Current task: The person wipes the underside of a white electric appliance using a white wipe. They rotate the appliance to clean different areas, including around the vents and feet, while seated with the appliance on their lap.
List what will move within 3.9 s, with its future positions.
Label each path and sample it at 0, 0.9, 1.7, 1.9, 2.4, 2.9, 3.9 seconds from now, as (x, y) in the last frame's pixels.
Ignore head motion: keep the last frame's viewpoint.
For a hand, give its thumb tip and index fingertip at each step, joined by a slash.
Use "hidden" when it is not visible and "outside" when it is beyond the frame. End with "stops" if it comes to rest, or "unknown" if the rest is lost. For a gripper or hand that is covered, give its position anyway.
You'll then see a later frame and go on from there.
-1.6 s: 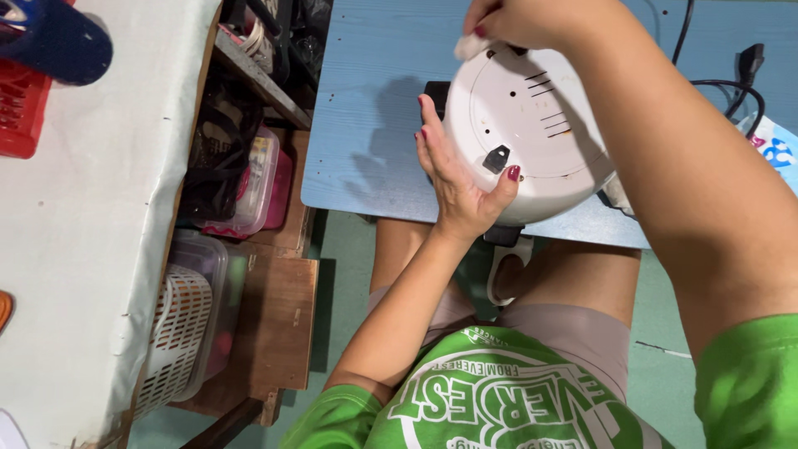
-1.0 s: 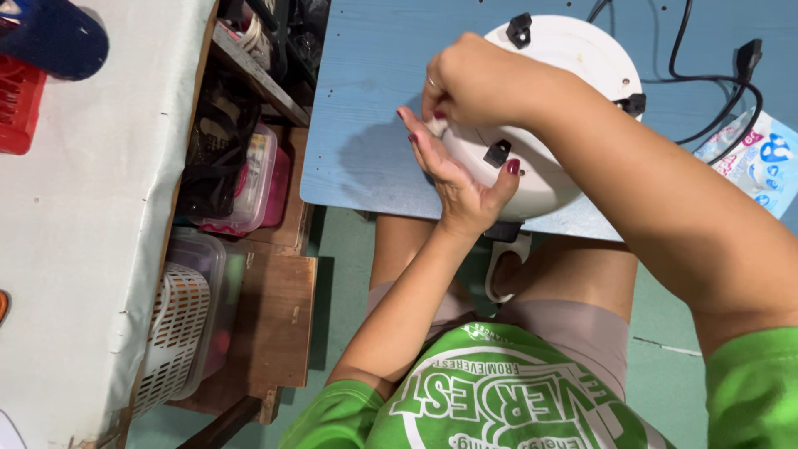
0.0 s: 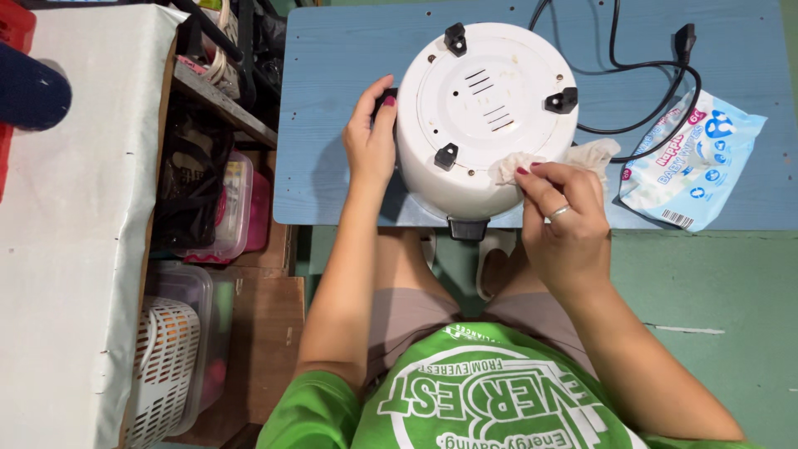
white rice cooker with black feet: (486, 120) (466, 118) (469, 114) (470, 114) (473, 114) (477, 107) (479, 112)
small white wipe: (512, 168) (499, 194) (426, 198) (396, 163) (542, 167) (531, 118) (565, 169)
left hand: (390, 100)/(388, 77) (400, 186)/(390, 159) (404, 181)/(393, 163) (402, 180)/(393, 166) (409, 184)/(399, 158) (501, 176)/(504, 157) (500, 177)/(500, 159)
right hand: (528, 190)/(519, 177) (518, 196)/(510, 191) (449, 216)/(429, 189) (410, 183)/(394, 156) (561, 177)/(547, 169) (554, 128)/(546, 121) (572, 182)/(570, 163)

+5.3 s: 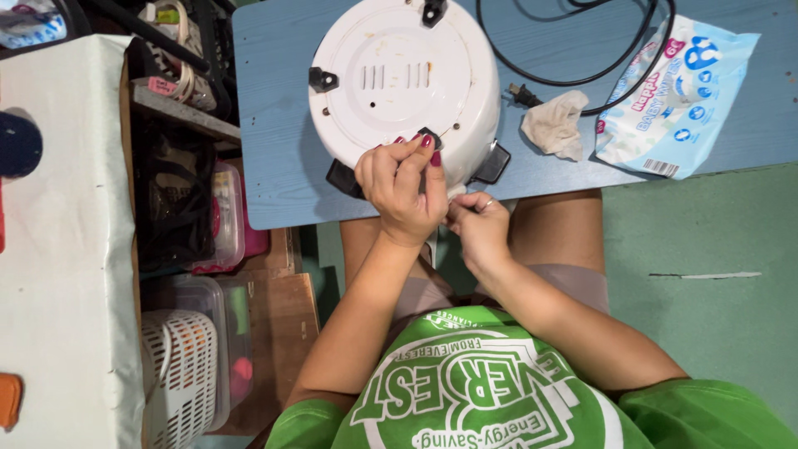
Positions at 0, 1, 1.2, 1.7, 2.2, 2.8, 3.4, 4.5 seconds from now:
white rice cooker with black feet: (404, 92) (401, 87) (398, 84) (397, 88) (384, 96) (395, 82) (388, 83) (396, 90)
small white wipe: (456, 196) (478, 50) (457, 131) (469, 93) (481, 56) (323, 109) hidden (390, 150)
left hand: (436, 156)/(430, 141) (436, 156)/(432, 143) (436, 152)/(431, 142) (435, 154)/(431, 144) (398, 176)/(376, 148) (373, 181)/(334, 154) stops
right hand: (450, 203)/(456, 202) (508, 69)/(485, 45) (490, 146)/(461, 126) (506, 68)/(497, 65) (519, 55)/(501, 41) (342, 120)/(322, 114) (329, 116)/(317, 103) (425, 176)/(387, 161)

